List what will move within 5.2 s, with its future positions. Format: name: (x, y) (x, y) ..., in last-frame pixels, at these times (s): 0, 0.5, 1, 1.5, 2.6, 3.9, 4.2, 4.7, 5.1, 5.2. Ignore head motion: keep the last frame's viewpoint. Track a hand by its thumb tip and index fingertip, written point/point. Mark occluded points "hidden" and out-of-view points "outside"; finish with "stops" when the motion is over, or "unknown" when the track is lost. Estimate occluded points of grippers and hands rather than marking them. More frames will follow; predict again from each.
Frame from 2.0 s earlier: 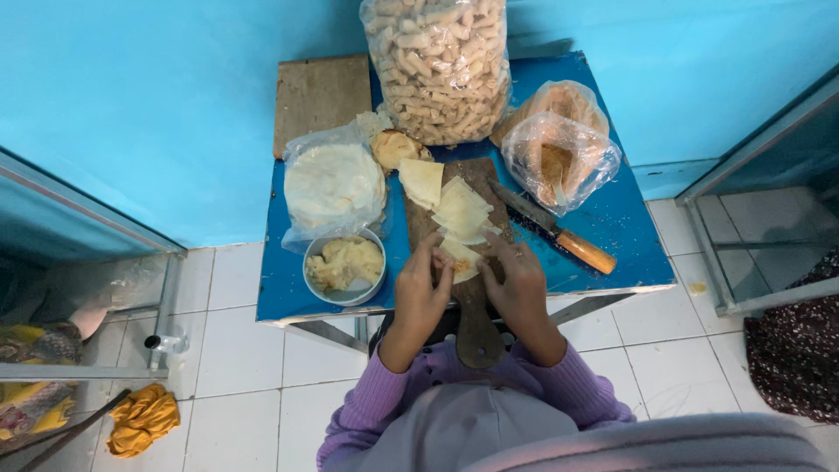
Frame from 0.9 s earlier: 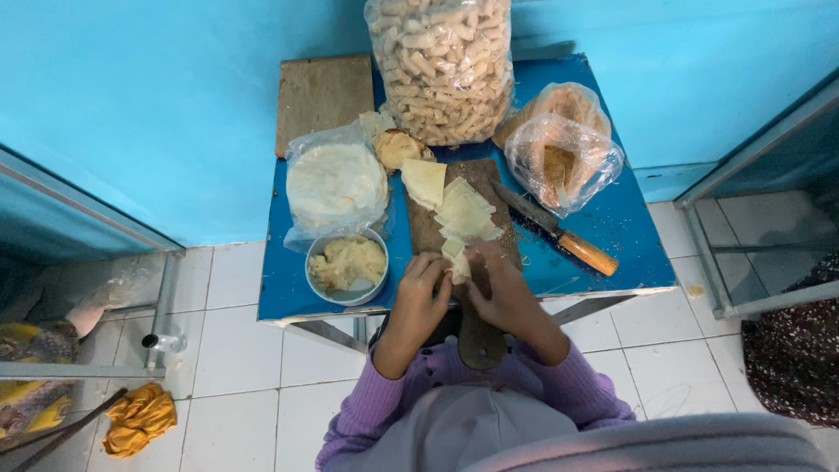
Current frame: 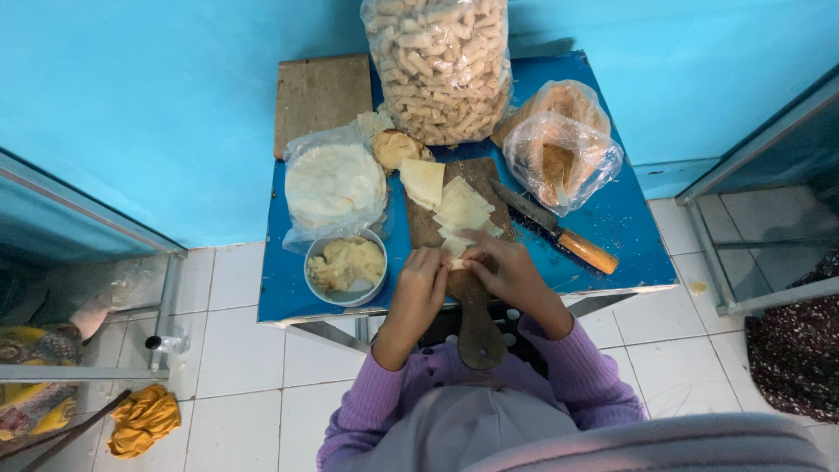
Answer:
small metal spoon: hidden hidden hidden hidden hidden hidden (560, 193) (566, 189) (560, 159) (557, 161)
left hand: (445, 267)/(447, 258) (452, 271)/(451, 264) (447, 257)/(449, 252) (441, 259)/(442, 250) (461, 247)/(445, 212) (450, 240)/(442, 223) (457, 234)/(441, 220) (448, 228)/(442, 220) (457, 223)/(453, 221) (454, 227)/(450, 222)
right hand: (466, 265)/(460, 236) (467, 271)/(452, 239) (462, 253)/(445, 224) (467, 254)/(443, 228) (470, 252)/(468, 207) (561, 17)/outside (571, 164)/(594, 135) (556, 196)/(569, 169) (576, 183)/(578, 155) (573, 184)/(574, 157)

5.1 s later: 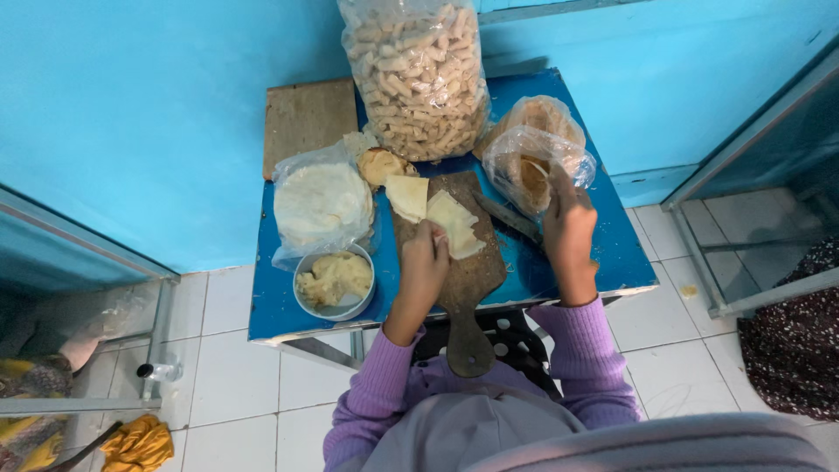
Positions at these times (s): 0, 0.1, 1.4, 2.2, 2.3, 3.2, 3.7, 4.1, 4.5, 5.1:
thin pastry wrapper with filling: (448, 222) (449, 227) (447, 276) (447, 278) (447, 278) (446, 278) (443, 277) stops
small metal spoon: (540, 170) (538, 172) (473, 270) (534, 226) (558, 194) (544, 203) stops
left hand: (445, 236)/(441, 234) (442, 240)/(438, 235) (427, 284)/(420, 269) (427, 284)/(420, 267) (430, 283)/(421, 266) (439, 287)/(440, 279) (439, 289)/(437, 281) (445, 300)/(439, 281) (438, 287)/(437, 279) (438, 287)/(435, 278)
right hand: (558, 192)/(558, 165) (555, 194)/(554, 168) (503, 271)/(505, 253) (563, 235)/(577, 222) (580, 212)/(594, 193) (460, 280)/(466, 241) (456, 295)/(455, 253) (455, 291)/(444, 259) (454, 285)/(447, 258) (454, 286)/(440, 256)

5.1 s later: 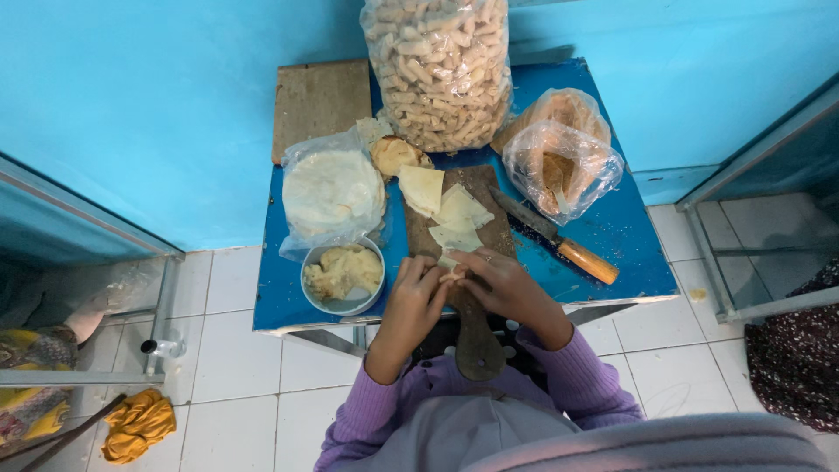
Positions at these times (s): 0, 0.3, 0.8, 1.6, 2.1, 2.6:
thin pastry wrapper with filling: (450, 269) (450, 264) (450, 261) (448, 245) hidden hidden
left hand: (447, 283)/(444, 273) (445, 279)/(445, 272) (441, 264)/(442, 260) (432, 252)/(431, 236) (453, 253)/(437, 227) (450, 240)/(436, 222)
right hand: (463, 283)/(451, 251) (461, 274)/(447, 241) (456, 273)/(445, 245) (454, 251)/(452, 220) (485, 240)/(501, 203) (585, 21)/outside

